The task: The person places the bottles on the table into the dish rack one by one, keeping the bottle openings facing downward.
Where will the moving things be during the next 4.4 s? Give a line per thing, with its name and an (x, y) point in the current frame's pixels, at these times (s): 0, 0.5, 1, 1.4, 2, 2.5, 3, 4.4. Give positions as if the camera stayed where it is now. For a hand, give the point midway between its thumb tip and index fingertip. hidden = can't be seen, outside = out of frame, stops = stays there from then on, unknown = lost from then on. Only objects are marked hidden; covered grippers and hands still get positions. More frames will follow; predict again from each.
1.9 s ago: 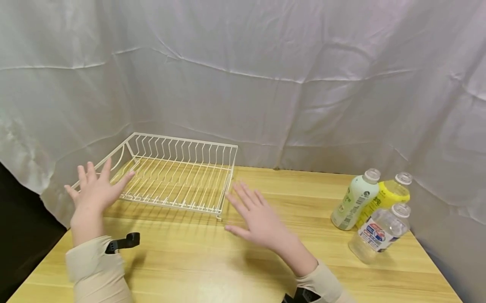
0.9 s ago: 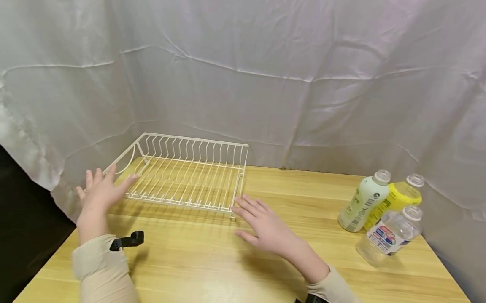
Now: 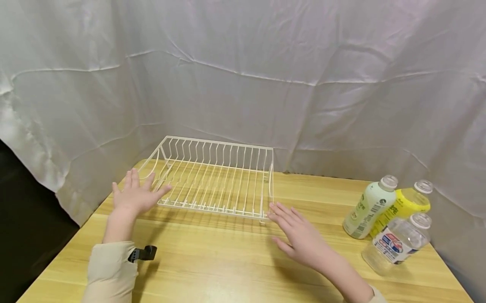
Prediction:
white wire dish rack: (212, 181) (226, 183) (234, 184) (245, 186) (257, 189) stops
left hand: (164, 178) (180, 180) (185, 182) (195, 187) unknown
right hand: (271, 226) (290, 227) (302, 228) (318, 229) (337, 234) (413, 238) (428, 234) (383, 257)

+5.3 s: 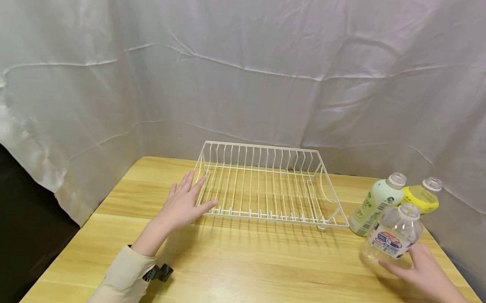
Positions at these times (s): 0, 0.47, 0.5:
clear bottle with blue-white label: (391, 237) (388, 220) (389, 217)
right hand: (382, 246) (381, 234) (381, 233)

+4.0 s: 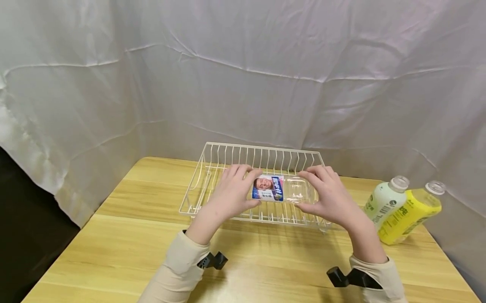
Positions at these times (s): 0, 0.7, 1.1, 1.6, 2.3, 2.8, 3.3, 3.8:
clear bottle with blue-white label: (273, 189) (270, 176) (274, 177) (276, 178) (285, 171) (286, 171) (268, 168) (246, 164)
left hand: (262, 186) (256, 178) (259, 180) (260, 180) (221, 172) (205, 191) stops
right hand: (299, 190) (310, 173) (307, 173) (307, 176) (317, 172) (316, 172) (290, 167) (260, 157)

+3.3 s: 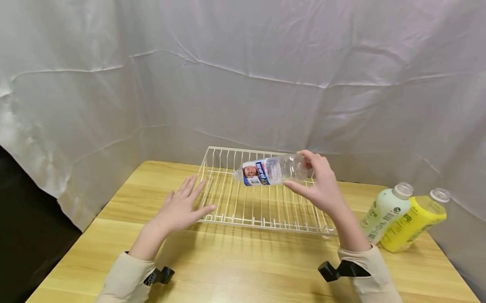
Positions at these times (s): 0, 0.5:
clear bottle with blue-white label: (271, 170) (250, 165)
right hand: (293, 169) (263, 159)

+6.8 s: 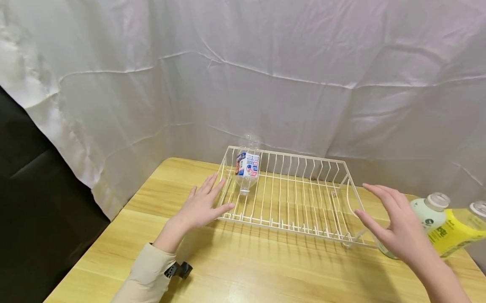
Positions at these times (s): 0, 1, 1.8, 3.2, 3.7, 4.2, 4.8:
pale green bottle: (420, 219) (420, 219) (413, 226) (407, 220) (403, 215) (403, 210) (380, 200)
right hand: (360, 199) (392, 248) (402, 251) (387, 231) (391, 230) (399, 222) (388, 208)

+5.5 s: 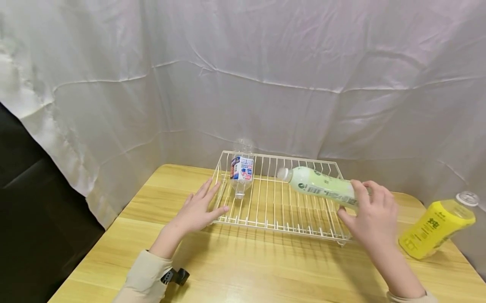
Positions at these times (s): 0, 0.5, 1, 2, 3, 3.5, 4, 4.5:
pale green bottle: (322, 186) (309, 196) (300, 202) (283, 217) (281, 212) (282, 212) (287, 212) (298, 201)
right hand: (349, 196) (334, 203) (326, 207) (307, 220) (328, 206) (319, 212) (324, 213) (336, 207)

